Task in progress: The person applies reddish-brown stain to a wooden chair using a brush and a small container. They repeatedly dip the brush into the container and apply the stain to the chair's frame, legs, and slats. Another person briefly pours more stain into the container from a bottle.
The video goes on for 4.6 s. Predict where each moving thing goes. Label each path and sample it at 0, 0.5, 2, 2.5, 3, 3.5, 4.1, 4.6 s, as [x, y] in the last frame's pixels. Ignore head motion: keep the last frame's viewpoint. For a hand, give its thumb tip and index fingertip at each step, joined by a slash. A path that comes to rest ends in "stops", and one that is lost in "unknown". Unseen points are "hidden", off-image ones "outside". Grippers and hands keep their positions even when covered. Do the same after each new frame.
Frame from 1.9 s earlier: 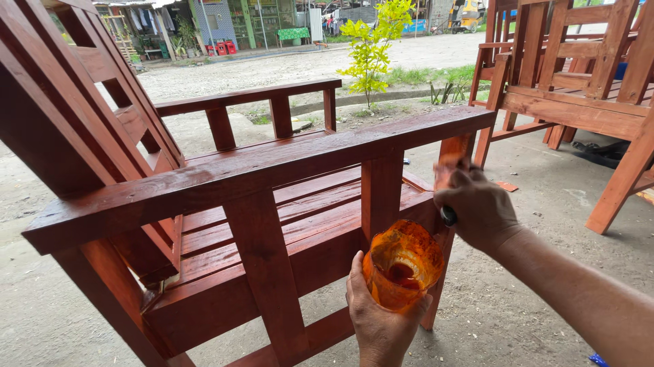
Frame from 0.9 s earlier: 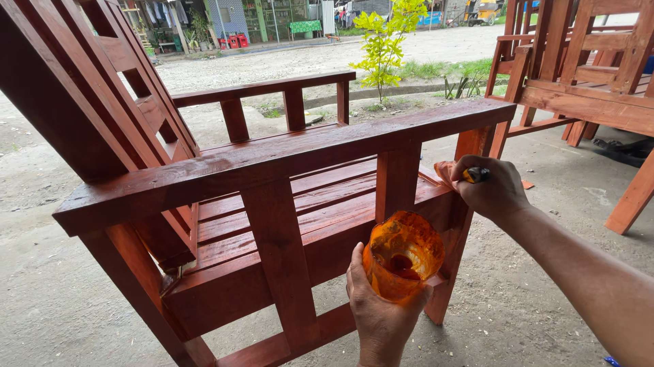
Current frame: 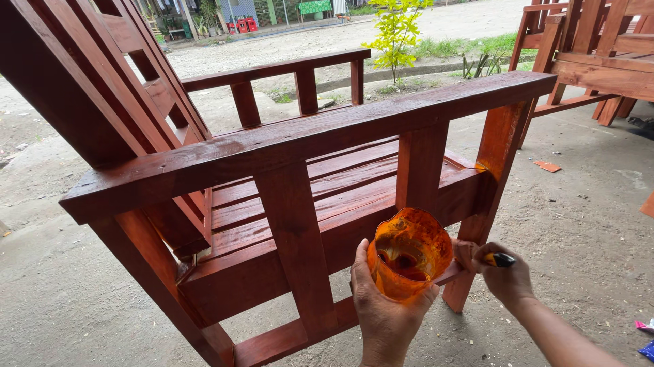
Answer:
orange-stained plastic container: [409, 255] [398, 254] [390, 251] [394, 250] [388, 249] [389, 247] [382, 245] [389, 244]
paintbrush with black and yellow handle: [480, 258] [477, 257] [479, 297] [479, 268] [476, 256] [467, 266] [475, 250] [473, 271]
left hand: [436, 282]/[366, 240] [425, 280]/[355, 241] [419, 280]/[346, 240] [423, 278]/[352, 239] [415, 278]/[344, 238] [416, 276]/[345, 237] [409, 274]/[338, 235] [419, 272]/[348, 233]
right hand: [467, 256]/[467, 257] [470, 256]/[466, 259] [463, 291]/[467, 286] [465, 269]/[468, 264] [473, 254]/[472, 259] [460, 266]/[462, 258] [468, 251]/[466, 252] [467, 265]/[467, 259]

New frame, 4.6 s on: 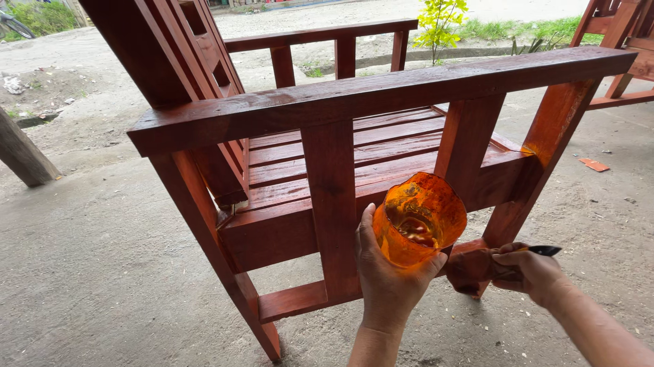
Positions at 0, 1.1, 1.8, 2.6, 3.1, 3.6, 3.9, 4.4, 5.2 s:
orange-stained plastic container: [418, 220] [411, 230] [419, 234] [427, 234] [443, 263] [461, 290] [460, 288] [453, 272] [515, 271]
paintbrush with black and yellow handle: [498, 261] [481, 218] [485, 224] [489, 231] [506, 256] [563, 254] [501, 284] [486, 277] [595, 208]
left hand: [445, 251]/[376, 205] [437, 262]/[372, 212] [445, 268]/[376, 218] [454, 268]/[385, 216] [467, 298]/[410, 245] [481, 319]/[423, 254] [490, 318]/[432, 250] [492, 309]/[443, 251] [537, 315]/[487, 243]
right hand: [491, 255]/[493, 249] [457, 209]/[456, 205] [421, 226]/[410, 225] [468, 233]/[470, 227] [492, 263]/[494, 257] [560, 274]/[557, 267] [492, 303]/[489, 299] [494, 294]/[476, 293] [614, 206]/[606, 197]

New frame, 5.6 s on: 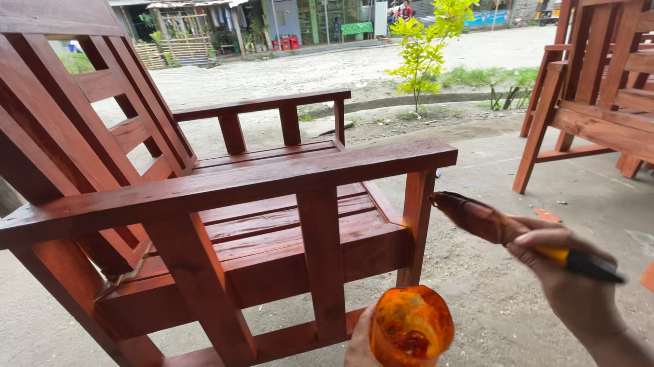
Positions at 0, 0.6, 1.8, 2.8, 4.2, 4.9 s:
orange-stained plastic container: [411, 326] [373, 290] [371, 293] [366, 292] [359, 302] [358, 313]
paintbrush with black and yellow handle: [519, 236] [458, 257] [473, 225] [444, 322] [437, 339] [436, 334]
left hand: [431, 347]/[394, 290] [403, 320]/[362, 282] [398, 322]/[355, 278] [394, 321]/[351, 280] [389, 332]/[346, 296] [389, 345]/[345, 304]
right hand: [516, 253]/[521, 248] [449, 274]/[451, 277] [463, 236]/[468, 241] [443, 341]/[442, 341] [436, 360]/[434, 359] [434, 345]/[436, 346]

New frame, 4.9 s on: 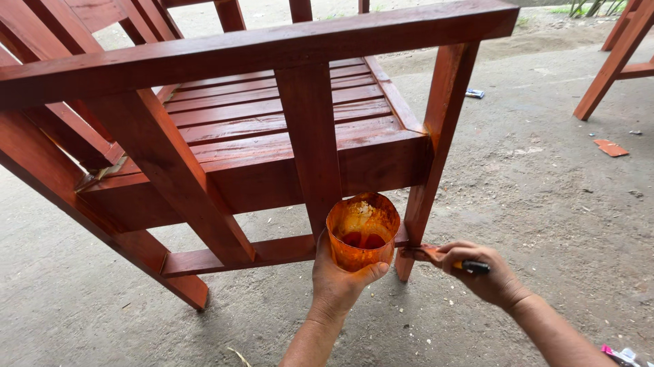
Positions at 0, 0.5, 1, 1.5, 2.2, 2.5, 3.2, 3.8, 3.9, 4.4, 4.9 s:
orange-stained plastic container: [362, 231] [364, 239] [361, 240] [355, 247] [336, 248] [345, 246] [349, 251] [355, 254] [353, 255] stops
paintbrush with black and yellow handle: [446, 260] [430, 267] [423, 280] [421, 286] [437, 291] [453, 275] [388, 298] [398, 303] [394, 302] [396, 309] [395, 308]
left hand: [390, 265]/[349, 222] [392, 272]/[349, 229] [388, 276]/[348, 230] [381, 282]/[342, 237] [363, 281]/[322, 237] [372, 282]/[330, 234] [374, 286]/[334, 239] [380, 291]/[341, 242] [376, 294]/[338, 244] stops
right hand: [441, 270]/[443, 271] [426, 271]/[428, 275] [422, 284]/[423, 288] [425, 297]/[422, 298] [437, 300]/[431, 300] [451, 288]/[445, 287] [390, 286]/[380, 266] [395, 287]/[377, 263] [395, 273]/[382, 256] [394, 292]/[374, 268] [395, 302]/[383, 265]

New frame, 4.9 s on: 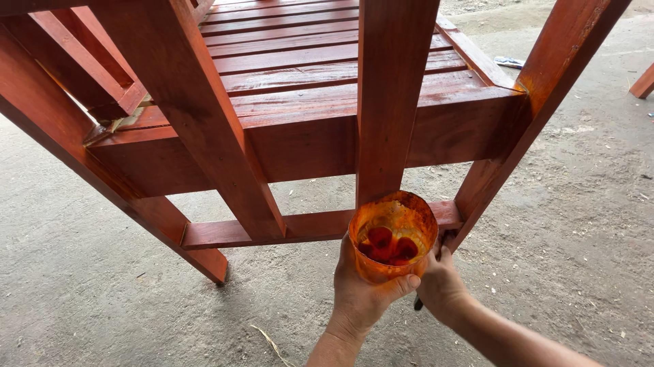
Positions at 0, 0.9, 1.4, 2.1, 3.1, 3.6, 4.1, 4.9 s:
orange-stained plastic container: [392, 236] [389, 239] [385, 240] [431, 213] [426, 215] [428, 213] [414, 210] [420, 210]
left hand: [421, 278]/[376, 223] [418, 282]/[375, 227] [413, 283]/[372, 230] [459, 269]/[414, 194] [441, 268]/[410, 196] [445, 267]/[418, 199] [431, 262]/[401, 191] [435, 267]/[405, 192]
right hand: [424, 285]/[411, 246] [405, 268]/[394, 252] [410, 240]/[395, 232] [404, 255]/[399, 235] [416, 270]/[423, 259] [457, 271]/[446, 246] [415, 275]/[418, 261] [411, 263]/[420, 253]

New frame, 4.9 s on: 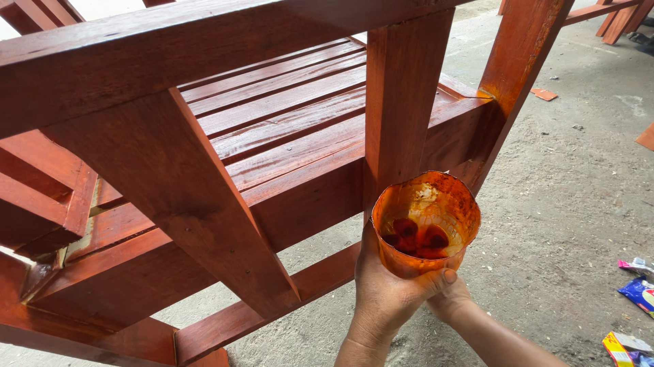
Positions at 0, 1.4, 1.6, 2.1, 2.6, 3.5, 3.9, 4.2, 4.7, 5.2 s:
orange-stained plastic container: [425, 222] [448, 226] [453, 228] [437, 230] [403, 228] [369, 224] [367, 222] [361, 225] [361, 219] [361, 212]
paintbrush with black and yellow handle: hidden hidden hidden [457, 297] [468, 220] [458, 198] [441, 201] [464, 194] [449, 222] [447, 199]
left hand: [467, 273]/[400, 208] [489, 267]/[426, 211] [491, 270]/[426, 212] [470, 270]/[413, 215] [443, 270]/[383, 214] [408, 264]/[337, 203] [408, 264]/[336, 202] [403, 267]/[332, 205] [403, 262]/[328, 200] [404, 252]/[328, 193]
right hand: [407, 268]/[409, 255] [450, 232]/[418, 225] [449, 227]/[418, 220] [452, 286]/[445, 284] [456, 225]/[454, 223] [444, 200]/[448, 195] [428, 205]/[430, 200] [450, 192]/[454, 190] [437, 221]/[443, 214] [440, 206]/[441, 207]

